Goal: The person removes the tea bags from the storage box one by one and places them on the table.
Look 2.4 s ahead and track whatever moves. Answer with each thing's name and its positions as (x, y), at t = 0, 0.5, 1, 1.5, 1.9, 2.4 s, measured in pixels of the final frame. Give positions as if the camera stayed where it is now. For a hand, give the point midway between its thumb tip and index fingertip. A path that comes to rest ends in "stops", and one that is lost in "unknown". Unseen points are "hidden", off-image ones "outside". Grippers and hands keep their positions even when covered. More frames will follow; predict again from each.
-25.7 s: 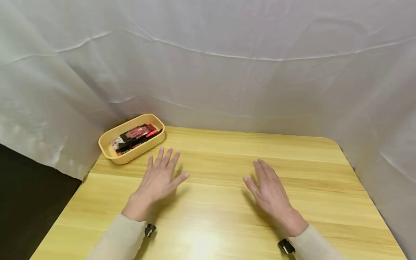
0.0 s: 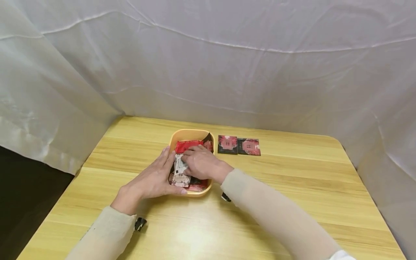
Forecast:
white and black tea bag: (181, 164) (183, 163) (182, 163) (181, 164) (181, 162) (187, 157)
right hand: (183, 165) (188, 163) (184, 163) (185, 164) (186, 164) (190, 157)

